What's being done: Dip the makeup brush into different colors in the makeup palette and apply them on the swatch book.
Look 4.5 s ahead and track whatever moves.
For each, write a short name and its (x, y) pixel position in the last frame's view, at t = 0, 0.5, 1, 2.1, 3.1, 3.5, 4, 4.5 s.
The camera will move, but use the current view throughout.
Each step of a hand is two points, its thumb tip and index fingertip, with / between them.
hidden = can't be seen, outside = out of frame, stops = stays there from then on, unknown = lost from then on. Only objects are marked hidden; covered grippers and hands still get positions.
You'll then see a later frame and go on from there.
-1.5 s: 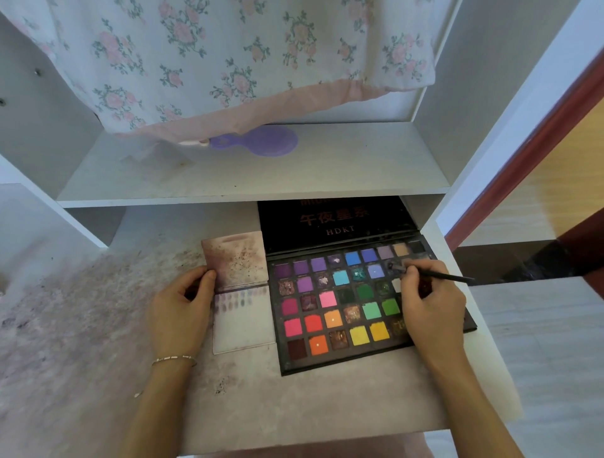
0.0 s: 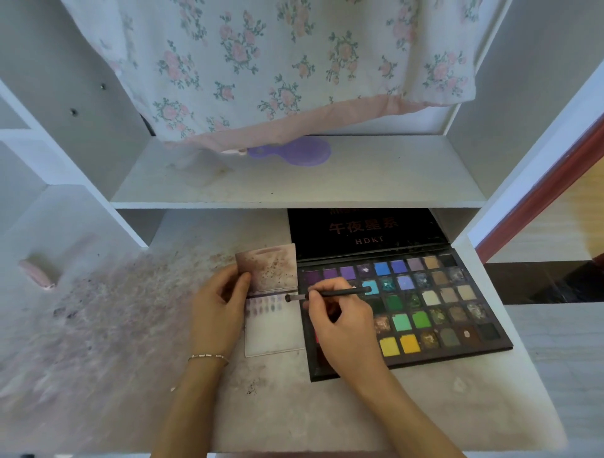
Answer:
black makeup brush: (328, 294) (322, 298) (319, 300) (353, 293) (489, 297) (483, 296) (490, 299) (382, 304)
right hand: (307, 292)/(306, 295) (301, 295)/(303, 302) (301, 296)/(303, 304) (329, 286)/(322, 276) (460, 286)/(458, 277) (459, 287)/(455, 280) (459, 287)/(459, 279) (354, 300)/(353, 302)

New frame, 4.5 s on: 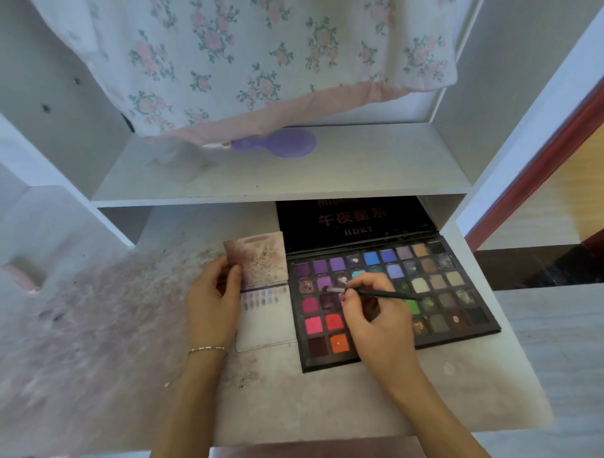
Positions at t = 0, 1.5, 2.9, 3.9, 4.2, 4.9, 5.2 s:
black makeup brush: (372, 293) (319, 289) (418, 292) (491, 280) (488, 280) (388, 286) (327, 288)
right hand: (345, 291)/(343, 292) (298, 292)/(293, 290) (389, 283)/(384, 274) (469, 270)/(466, 264) (468, 271)/(463, 263) (361, 282)/(356, 280) (310, 289)/(304, 288)

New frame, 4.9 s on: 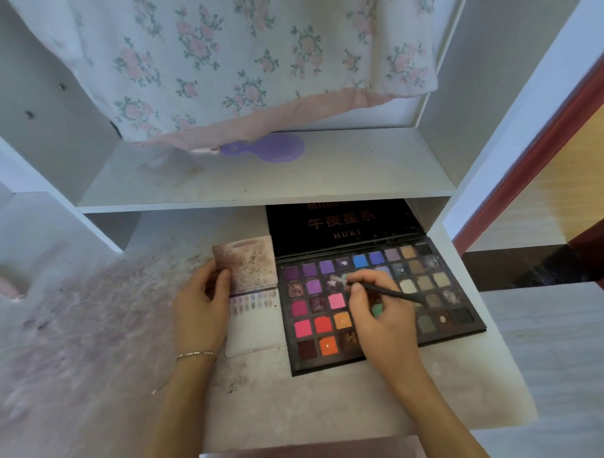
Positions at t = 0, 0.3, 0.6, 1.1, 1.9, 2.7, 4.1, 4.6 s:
black makeup brush: (375, 288) (315, 291) (311, 292) (310, 291) (310, 293) (365, 305) (336, 302) (335, 303)
left hand: (226, 269)/(229, 257) (227, 268)/(231, 256) (227, 269)/(234, 257) (227, 268)/(232, 257) (226, 269)/(231, 257) (226, 269)/(231, 257) (225, 280)/(230, 264) (227, 285)/(230, 267)
right hand: (349, 285)/(343, 282) (298, 292)/(292, 291) (293, 294)/(288, 298) (292, 293)/(286, 300) (291, 296)/(287, 301) (343, 297)/(334, 291) (315, 302)/(304, 300) (316, 304)/(305, 305)

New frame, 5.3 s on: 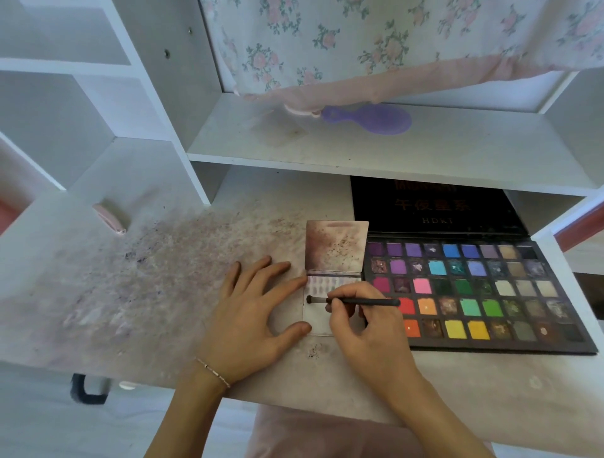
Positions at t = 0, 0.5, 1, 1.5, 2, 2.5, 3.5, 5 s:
black makeup brush: (353, 301) (351, 303) (351, 305) (361, 297) (439, 298) (461, 301) (465, 296) (358, 276)
left hand: (312, 322)/(308, 272) (312, 322)/(309, 276) (312, 322)/(309, 275) (313, 322)/(308, 275) (320, 309)/(307, 266) (318, 304)/(307, 266) (317, 304)/(306, 266) (308, 298)/(306, 265)
right hand: (330, 302)/(325, 300) (331, 304)/(325, 302) (329, 305)/(324, 302) (338, 294)/(329, 292) (405, 283)/(399, 276) (427, 289)/(418, 282) (425, 283)/(426, 280) (339, 277)/(336, 279)

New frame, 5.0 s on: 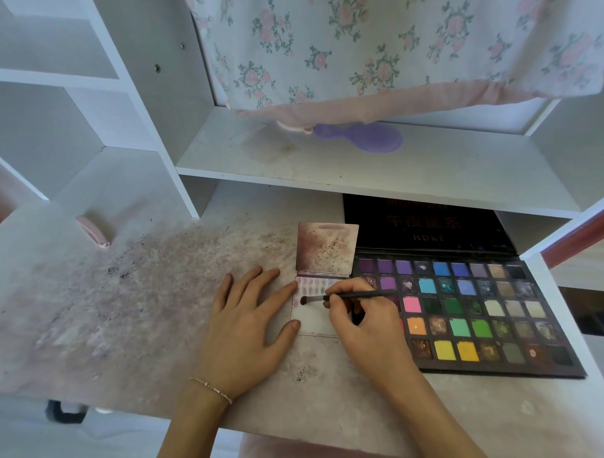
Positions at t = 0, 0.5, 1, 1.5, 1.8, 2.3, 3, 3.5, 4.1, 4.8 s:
black makeup brush: (347, 296) (348, 296) (348, 297) (390, 296) (459, 316) (469, 322) (479, 324) (390, 308) (354, 302) (354, 302)
right hand: (328, 296)/(325, 299) (327, 297)/(325, 301) (327, 298)/(324, 300) (366, 291)/(355, 282) (421, 295)/(415, 296) (436, 309)/(435, 310) (441, 314)/(442, 315) (363, 302)/(362, 303) (334, 300)/(335, 306) (334, 300)/(334, 307)

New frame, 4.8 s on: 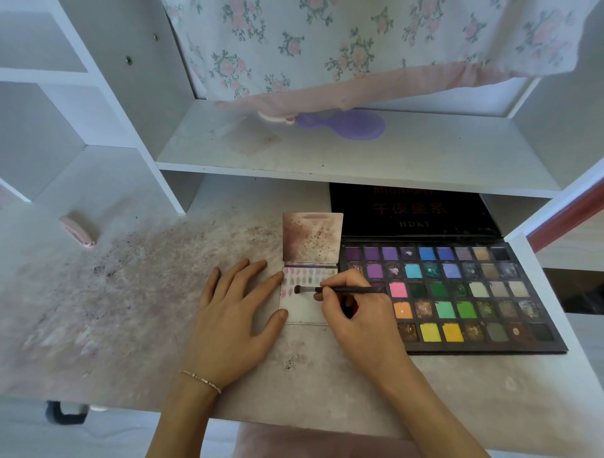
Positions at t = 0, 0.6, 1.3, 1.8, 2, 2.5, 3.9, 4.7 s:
black makeup brush: (340, 290) (340, 291) (383, 291) (493, 297) (493, 297) (478, 296) (346, 289) (344, 290)
right hand: (320, 289)/(320, 295) (320, 291)/(321, 297) (359, 285)/(351, 274) (448, 284)/(447, 281) (447, 286)/(446, 285) (437, 289)/(437, 289) (323, 288)/(318, 286) (323, 291)/(317, 290)

